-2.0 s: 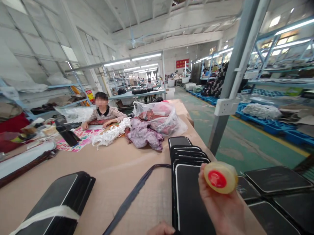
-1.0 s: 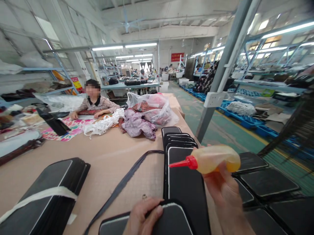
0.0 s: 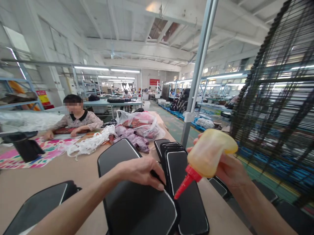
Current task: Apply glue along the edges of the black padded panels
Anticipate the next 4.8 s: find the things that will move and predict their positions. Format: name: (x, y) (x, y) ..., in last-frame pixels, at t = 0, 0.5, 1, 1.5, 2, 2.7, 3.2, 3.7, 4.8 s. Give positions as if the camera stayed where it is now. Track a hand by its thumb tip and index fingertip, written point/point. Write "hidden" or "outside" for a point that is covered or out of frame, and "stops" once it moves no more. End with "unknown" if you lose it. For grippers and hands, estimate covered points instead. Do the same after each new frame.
yellow glue bottle with red nozzle: (207, 154) (189, 158) (200, 161) (213, 164) (217, 162) (217, 155) (215, 155) (206, 157) (199, 168)
black padded panel with white trim: (135, 195) (126, 202) (139, 215) (151, 218) (146, 210) (145, 204) (152, 207) (146, 209) (129, 212)
left hand: (165, 193)/(167, 194) (161, 205)/(161, 204) (181, 219)/(178, 216) (199, 220)/(188, 217) (184, 198)/(177, 197) (169, 173)/(165, 176) (170, 169)/(165, 174) (163, 168)/(156, 174) (146, 168)/(141, 175)
right hand: (219, 151)/(204, 133) (196, 153)/(184, 138) (206, 157)/(190, 140) (221, 159)/(200, 143) (231, 159)/(212, 140) (225, 155)/(217, 145) (222, 153)/(208, 141) (212, 154)/(200, 145) (204, 167)/(195, 157)

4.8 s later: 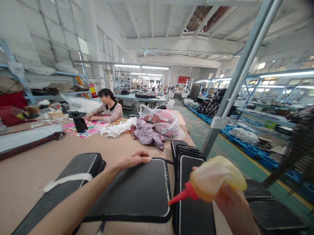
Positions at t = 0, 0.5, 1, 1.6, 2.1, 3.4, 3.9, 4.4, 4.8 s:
yellow glue bottle with red nozzle: (213, 179) (217, 181) (219, 178) (211, 171) (204, 170) (196, 176) (196, 177) (193, 180) (192, 181)
black padded panel with white trim: (132, 191) (129, 191) (137, 185) (139, 184) (136, 187) (135, 192) (135, 192) stops
left hand: (154, 159)/(149, 165) (147, 155)/(144, 160) (145, 155)/(141, 161) (144, 155)/(141, 160) (144, 156)/(140, 160) (146, 155)/(143, 159) (148, 153)/(144, 157) stops
right hand: (220, 179)/(211, 165) (220, 184)/(228, 165) (221, 180)/(227, 169) (214, 171)/(218, 169) (207, 169)/(212, 163) (198, 175)/(203, 166) (196, 180)/(200, 170) (195, 179)/(196, 174) (194, 182)/(197, 171)

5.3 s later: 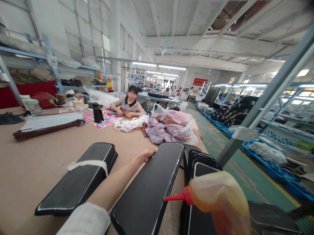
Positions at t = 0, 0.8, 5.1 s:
yellow glue bottle with red nozzle: (215, 192) (209, 194) (228, 199)
black padded panel with white trim: (151, 187) (150, 186) (161, 174)
left hand: (162, 150)/(158, 154) (156, 150)/(155, 152) (174, 169)/(181, 163)
right hand: (218, 195)/(217, 187) (213, 198)/(212, 182) (241, 198)/(227, 190)

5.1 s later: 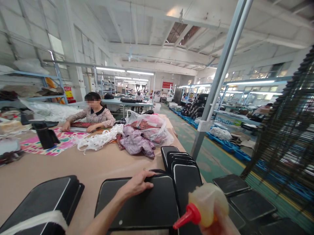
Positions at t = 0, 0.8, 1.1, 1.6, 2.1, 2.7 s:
yellow glue bottle with red nozzle: (206, 205) (233, 188) (235, 192) (235, 199) (232, 201) (228, 202)
black padded panel with white trim: (138, 202) (140, 226) (140, 231) (136, 234) (135, 234) (132, 229)
left hand: (152, 188)/(159, 177) (155, 209)/(166, 202) (157, 209)/(167, 200) (156, 207)/(165, 200) (153, 202)/(162, 196) (150, 199)/(157, 196)
right hand: (215, 199)/(203, 194) (240, 188)/(234, 175) (244, 193)/(237, 180) (243, 200)/(233, 179) (241, 203)/(227, 180) (235, 205)/(224, 183)

